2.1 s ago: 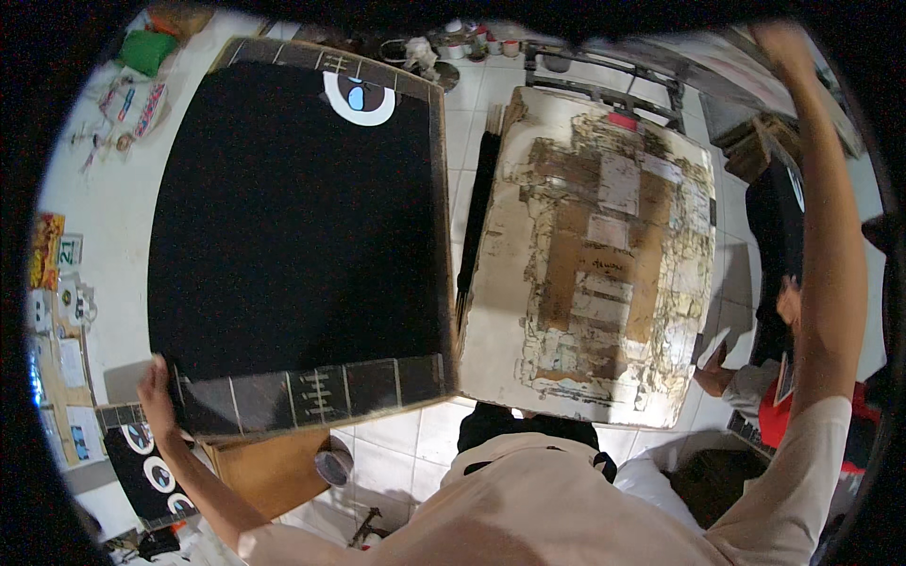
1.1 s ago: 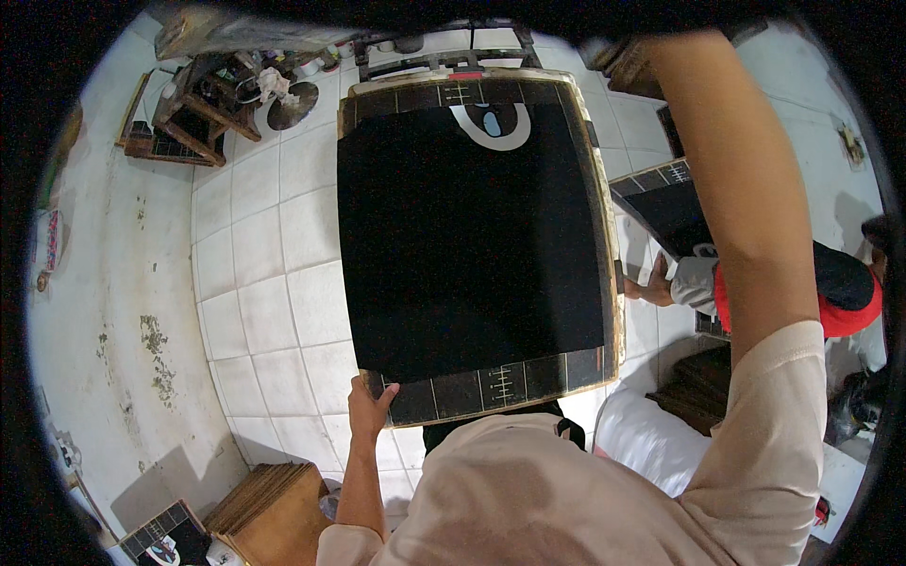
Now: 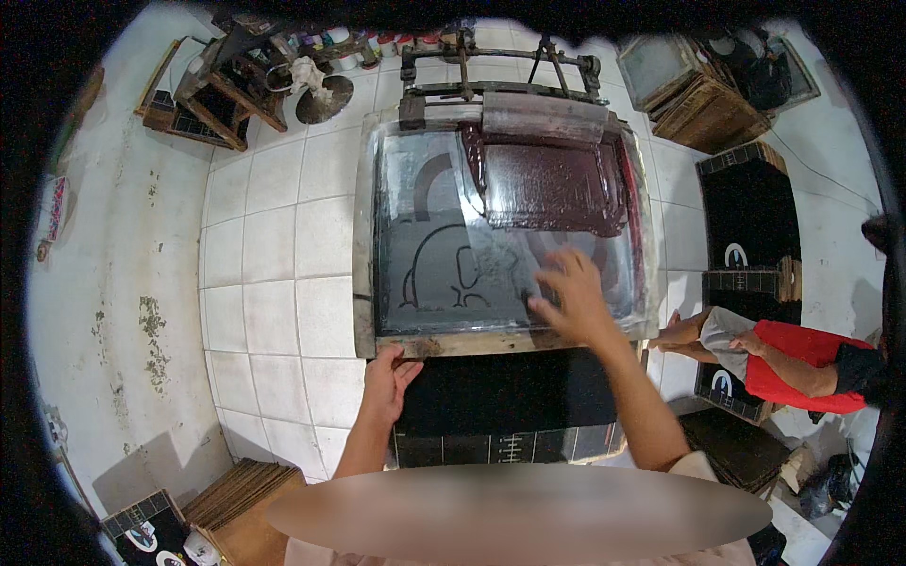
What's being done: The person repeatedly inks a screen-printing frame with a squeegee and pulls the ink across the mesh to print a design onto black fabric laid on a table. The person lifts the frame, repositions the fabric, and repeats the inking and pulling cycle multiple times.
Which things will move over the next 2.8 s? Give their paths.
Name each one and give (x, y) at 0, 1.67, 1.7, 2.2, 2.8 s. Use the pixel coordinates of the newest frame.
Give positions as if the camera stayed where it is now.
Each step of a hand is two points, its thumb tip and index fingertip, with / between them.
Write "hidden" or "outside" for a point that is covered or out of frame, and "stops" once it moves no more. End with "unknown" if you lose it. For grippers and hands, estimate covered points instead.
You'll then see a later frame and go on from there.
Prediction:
ink-stained squeegee: (544, 119) (542, 147) (544, 157) (554, 194) (545, 116)
left hand: (393, 342)/(405, 340) (391, 298)/(351, 279) (393, 299)/(352, 278) (378, 322)/(367, 315) (379, 321)/(369, 314)
right hand: (539, 291)/(543, 262) (550, 149)/(541, 140) (553, 159)/(543, 150) (561, 201)/(553, 185) (551, 131)/(539, 96)

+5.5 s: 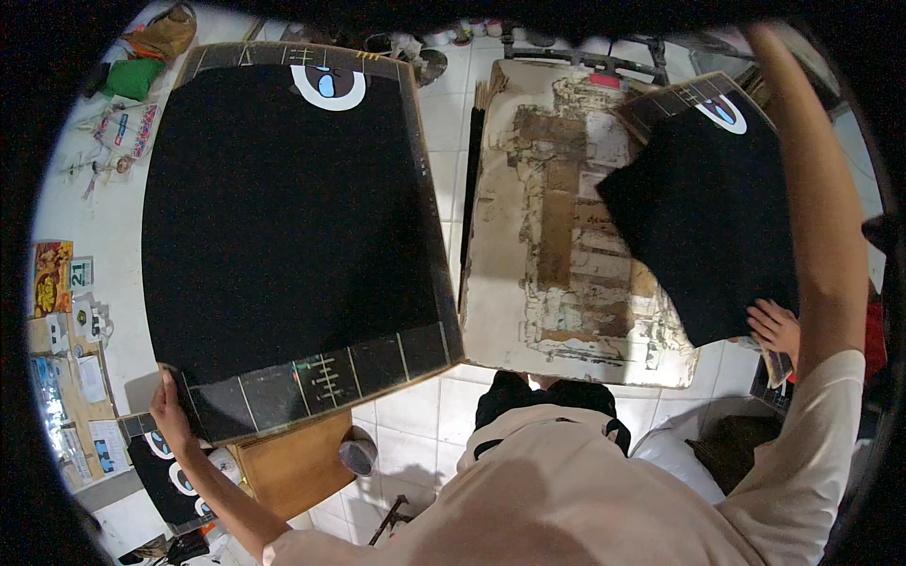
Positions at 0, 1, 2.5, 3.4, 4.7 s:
hinged screen-printing frame: (736, 45) outside (585, 163) stops
ink-stained squeegee: hidden hidden (618, 85) (621, 117) (629, 136)
board with black printed fabric: (294, 233) (588, 237) (588, 291) stops
left hand: (165, 373)/(180, 377) (472, 350)/(445, 338) (488, 254)/(477, 265) (492, 205)/(459, 184) (471, 223)/(459, 214)

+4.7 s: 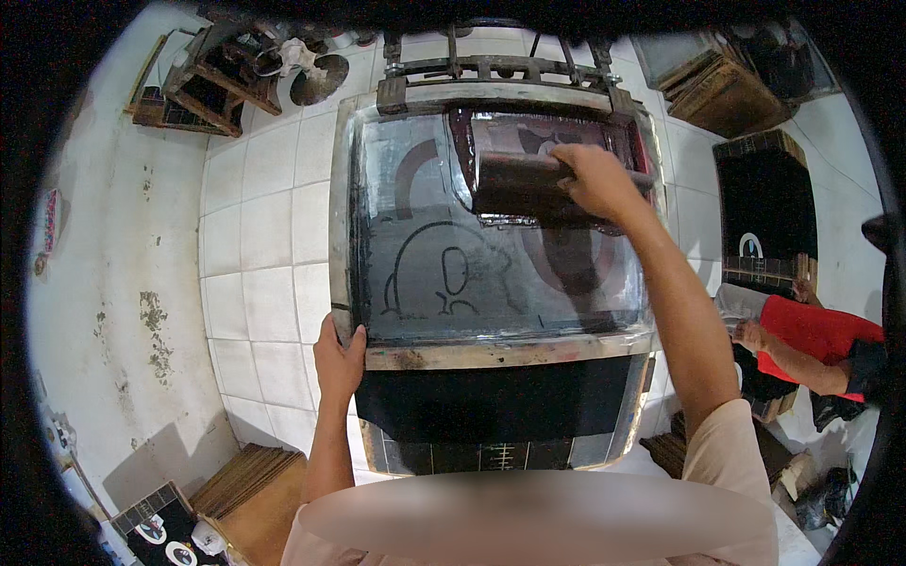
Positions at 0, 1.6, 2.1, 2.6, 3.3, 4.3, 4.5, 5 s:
hinged screen-printing frame: (494, 224) hidden hidden hidden (262, 124) (470, 13) (471, 235) (496, 223)
ink-stained squeegee: (555, 185) hidden hidden hidden hidden hidden (537, 65) (539, 105)
board with black printed fabric: hidden (377, 261) (329, 260) (194, 387) (502, 315) (490, 308) (497, 390) (497, 390)
left hand: (359, 329)/(345, 315) (388, 356)/(385, 356) (318, 320)/(321, 328) (145, 512)/(154, 513) (388, 435)/(373, 430) (390, 416)/(356, 396) (342, 393)/(319, 335) (396, 358)/(396, 368)

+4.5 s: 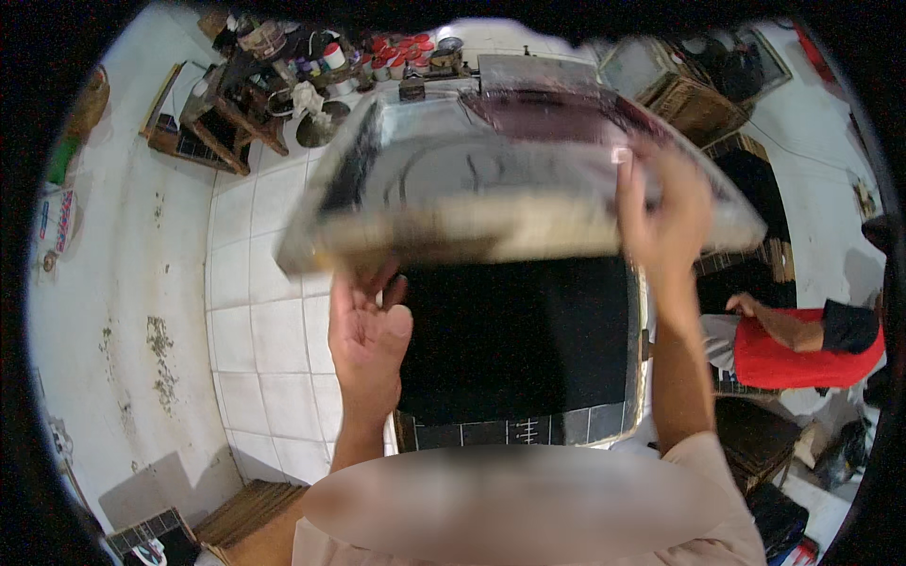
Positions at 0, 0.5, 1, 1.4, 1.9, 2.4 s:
hinged screen-printing frame: (510, 170) (501, 227) stops
ink-stained squeegee: (538, 75) (528, 127) (547, 207) (530, 136) (532, 148) (547, 193)
left hand: (398, 322)/(376, 278) (420, 348)/(420, 360) (413, 289)/(375, 277) (411, 288)/(374, 275) (412, 289)/(375, 272) (396, 317)/(376, 308)
right hand: (619, 171)/(630, 152) (530, 134)/(528, 110) (553, 198)/(546, 187) (534, 136)/(524, 127) (538, 144)/(528, 138) (553, 193)/(545, 184)

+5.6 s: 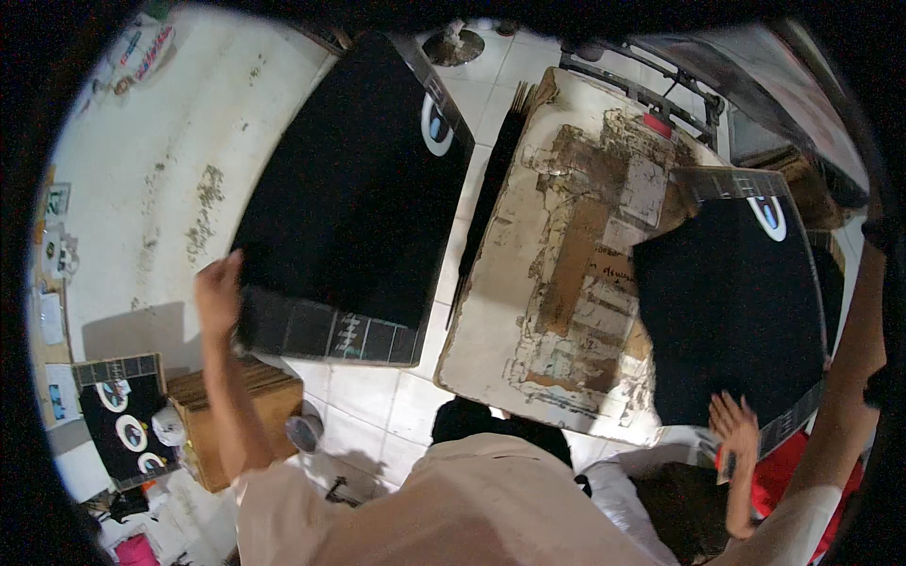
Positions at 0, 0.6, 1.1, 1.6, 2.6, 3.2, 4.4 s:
hinged screen-printing frame: hidden (797, 137) outside outside (621, 200) (610, 199) (608, 202)
ink-stained squeegee: hidden hidden hidden hidden (680, 122) (672, 147) (672, 169)
board with black printed fabric: (354, 212) (462, 236) (591, 285) (591, 278) (579, 347) stops
left hand: (236, 252)/(234, 271) (261, 350)/(268, 356) (442, 366)/(418, 355) (447, 368)/(424, 351) (502, 260)/(507, 264) (498, 217)/(463, 191) (495, 224)/(465, 190)

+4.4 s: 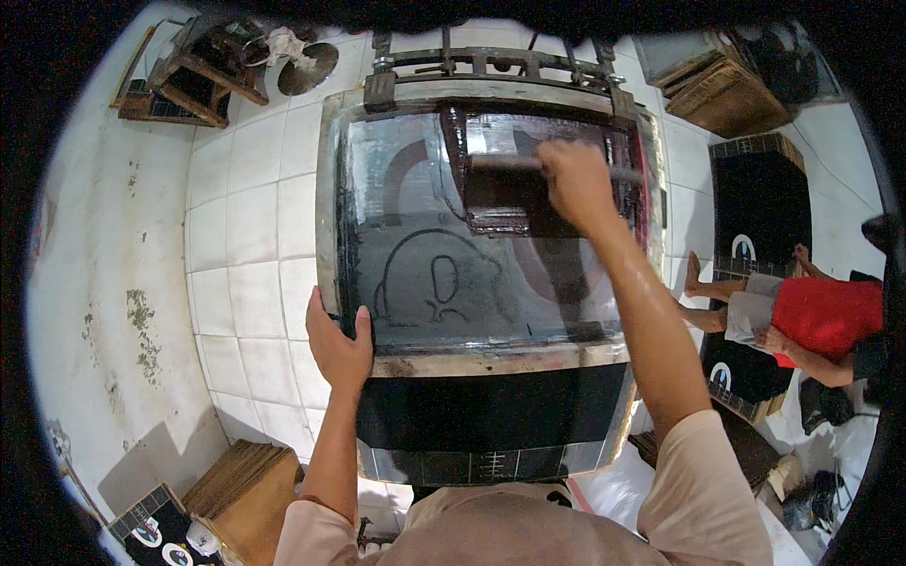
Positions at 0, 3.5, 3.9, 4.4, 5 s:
hinged screen-printing frame: (484, 229) outside (638, 115) (514, 159) (612, 66)
board with black printed fabric: hidden (240, 340) (229, 366) (480, 324) (487, 320)
left hand: (361, 313)/(317, 291) (177, 413)/(186, 417) (189, 536)/(189, 527) (357, 441)/(359, 446) (379, 450)/(352, 440)

